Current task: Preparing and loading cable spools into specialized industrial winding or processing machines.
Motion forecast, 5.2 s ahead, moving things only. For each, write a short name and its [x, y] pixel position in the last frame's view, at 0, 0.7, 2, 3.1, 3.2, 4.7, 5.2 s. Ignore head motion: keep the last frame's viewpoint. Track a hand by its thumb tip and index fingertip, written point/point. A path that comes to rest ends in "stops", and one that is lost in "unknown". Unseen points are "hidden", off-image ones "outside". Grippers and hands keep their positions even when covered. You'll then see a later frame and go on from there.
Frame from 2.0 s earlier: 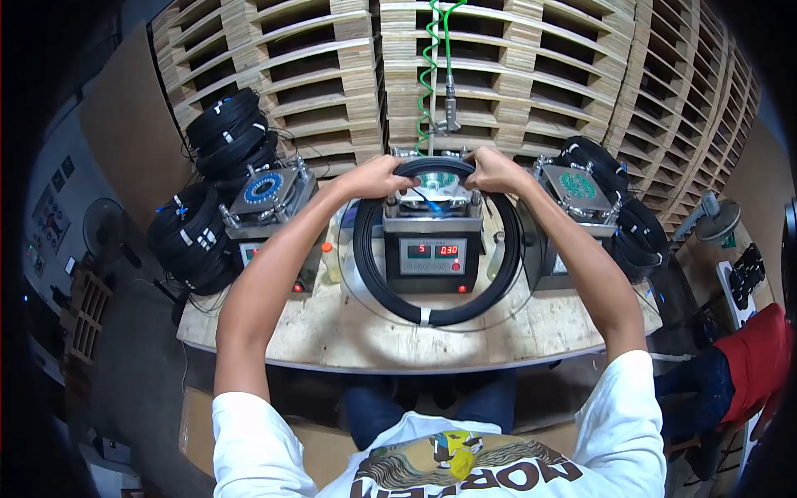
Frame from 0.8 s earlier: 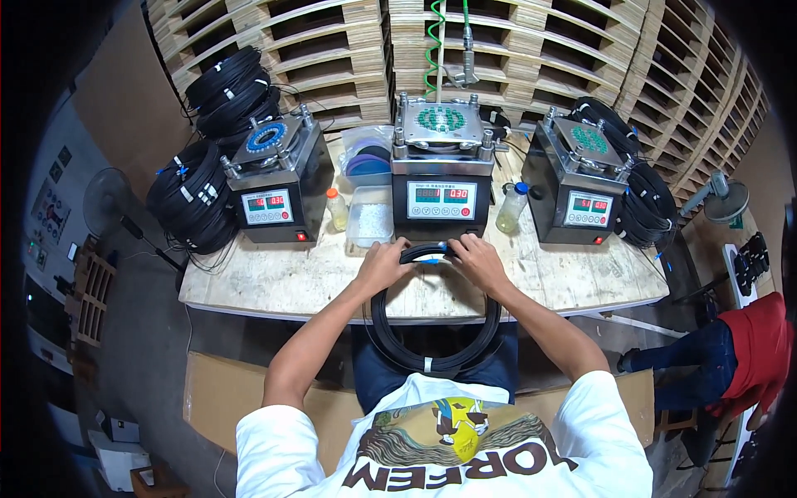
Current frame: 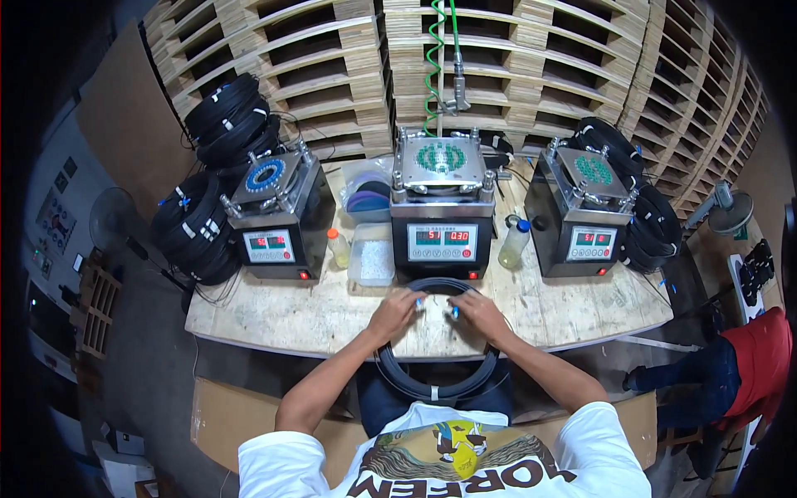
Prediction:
square metal fixture plate with green sockets: [440, 159] [440, 156] [404, 125] [402, 121] stops
metal spray gun on green hose: [457, 101] [457, 101] [457, 101] [472, 96] [470, 97] [488, 155] [460, 145]
left hand: [421, 306]/[426, 295] [398, 156]/[401, 155] [398, 152]/[389, 161] [391, 155]/[395, 155] stops
right hand: [464, 312]/[456, 299] [486, 147]/[488, 155] [425, 91]/[433, 107] [467, 96]/[476, 91] [462, 96]/[471, 92] [472, 156]/[468, 154] [444, 145]/[440, 142]

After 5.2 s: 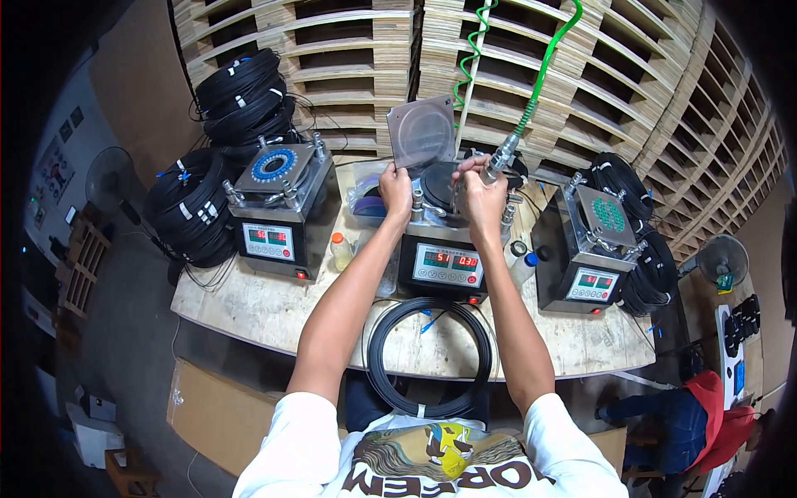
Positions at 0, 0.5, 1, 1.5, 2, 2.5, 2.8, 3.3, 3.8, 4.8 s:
metal spray gun on green hose: [487, 173] [466, 163] [458, 144] [489, 127] [489, 166] [554, 178] [549, 187] [525, 192] [508, 179] [551, 166]
round black polishing pad: [443, 184] [443, 184] [443, 184] [443, 184] [443, 184] [460, 187] stops
left hand: [405, 169]/[408, 167] [417, 173]/[414, 170] [415, 174]/[412, 171] [416, 176]/[413, 173] [412, 174]/[410, 167] [469, 199]/[465, 165] [469, 201]/[482, 187] [448, 180]/[460, 147] [444, 179]/[450, 153] [453, 202]/[461, 187]
right hand: [471, 169]/[468, 166] [442, 165]/[443, 162] [447, 140]/[446, 137] [475, 120]/[474, 117] [475, 162]/[474, 157] [537, 173]/[535, 165] [527, 182]/[526, 173] [499, 188]/[500, 178] [487, 175]/[491, 168] [533, 166]/[535, 153]

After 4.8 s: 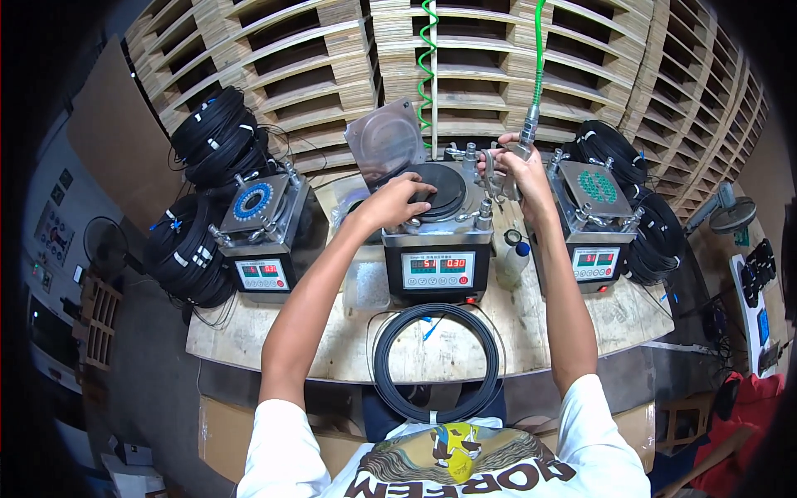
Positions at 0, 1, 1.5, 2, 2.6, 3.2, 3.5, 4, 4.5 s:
metal spray gun on green hose: [516, 153] [474, 114] [458, 113] stops
clear bottle with blue cap: [514, 264] [514, 264] [517, 263] [506, 175] [438, 187] [447, 160] [423, 182] [475, 170] [526, 271]
left hand: [431, 206]/[438, 189] [382, 181]/[387, 182] [374, 178]/[381, 184] [379, 180]/[383, 186] [383, 181]/[387, 188] [385, 181]/[388, 188] [385, 179]/[387, 187] stops
right hand: [505, 153]/[505, 140] [477, 111]/[486, 99] [514, 258]/[537, 234] [505, 191]/[515, 163] [467, 199]/[459, 171] [474, 171]/[467, 149] [452, 190]/[442, 166] [473, 179]/[474, 159] [518, 269]/[532, 250]

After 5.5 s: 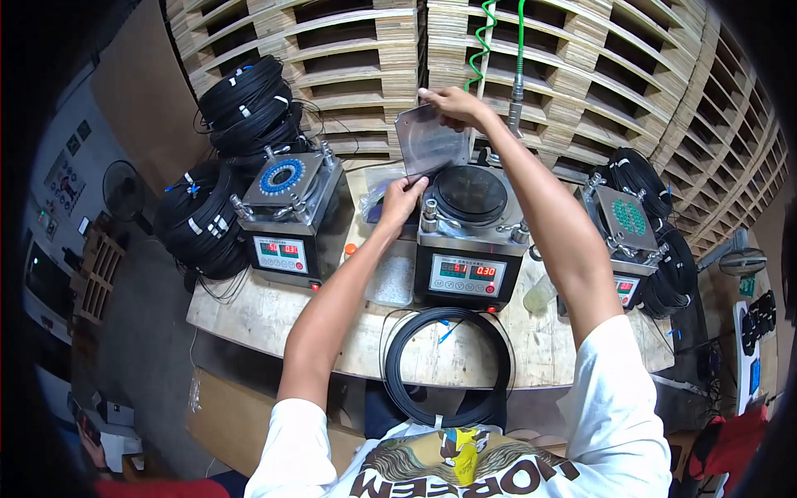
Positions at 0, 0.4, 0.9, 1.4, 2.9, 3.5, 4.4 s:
black cable coil with blue connectors: [447, 367] [447, 367] [447, 367] [447, 367] [435, 378] [253, 245] [271, 218]
square metal fixture plate with green sockets: [432, 138] [469, 149] [474, 172] [469, 189] stops
left hand: [425, 180]/[426, 183] [442, 185]/[437, 152] [441, 170]/[435, 154] [434, 189]/[425, 173] [375, 329]/[383, 331] [196, 207]/[219, 208] [247, 168]/[250, 176]
right hand: [419, 91]/[425, 103] [493, 124]/[500, 127] [510, 176]/[514, 159] [503, 191]/[504, 180] [474, 329]/[475, 328] [299, 180]/[307, 187] [346, 168]/[352, 175]

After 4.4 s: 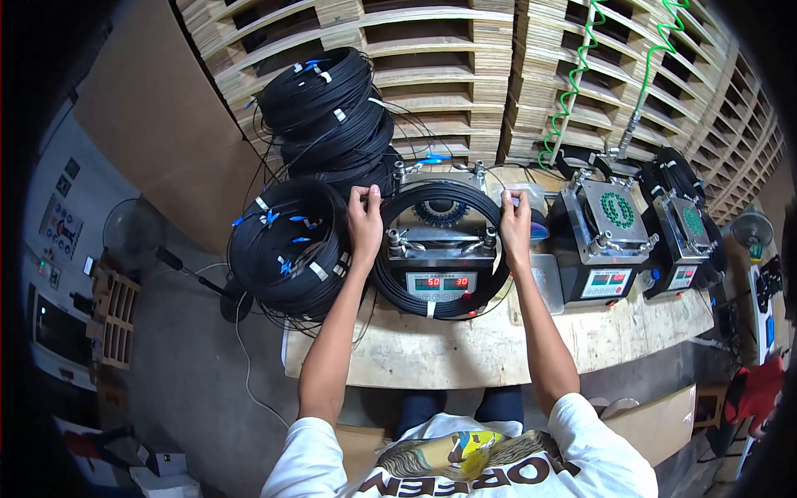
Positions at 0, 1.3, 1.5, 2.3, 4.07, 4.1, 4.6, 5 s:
black cable coil with blue connectors: [438, 249] [437, 268] [440, 264] [442, 258] stops
left hand: [377, 187]/[376, 195] [350, 131]/[362, 131] [373, 122]/[382, 125] [408, 170]/[411, 171] [425, 180]/[423, 174] [426, 179]/[424, 174] [432, 176]/[431, 166] [451, 156]/[448, 148]
right hand: [510, 190]/[509, 195] [514, 136]/[510, 131] [504, 139]/[494, 127] [477, 169]/[466, 160] [459, 174]/[456, 174] [458, 174]/[456, 174] [463, 182]/[458, 178] [466, 143]/[478, 143]

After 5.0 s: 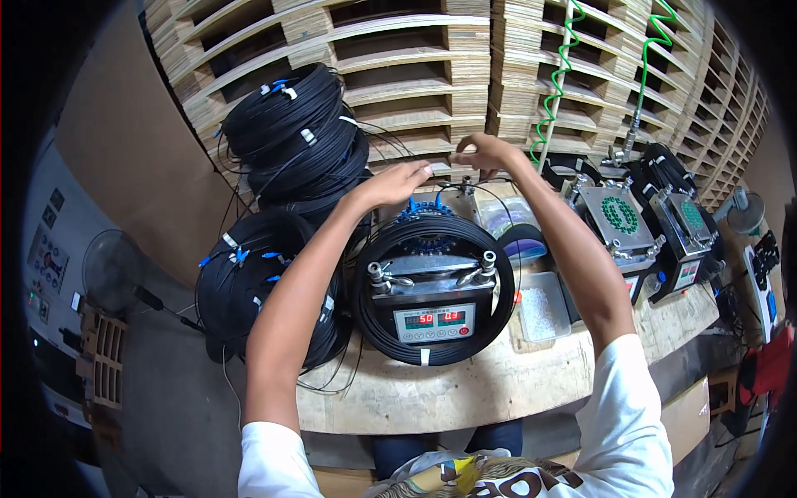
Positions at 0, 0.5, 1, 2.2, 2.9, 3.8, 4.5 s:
left hand: [434, 175]/[429, 167] [431, 180]/[429, 191] [434, 180]/[430, 190] [416, 184]/[418, 182] [379, 171]/[376, 183] [357, 184]/[356, 172] [386, 289]/[385, 274]
right hand: [449, 159]/[461, 158] [460, 170]/[466, 169] [476, 170]/[467, 166] [464, 204]/[480, 167] [466, 200]/[486, 168] [482, 192]/[496, 170] [497, 269]/[497, 247]

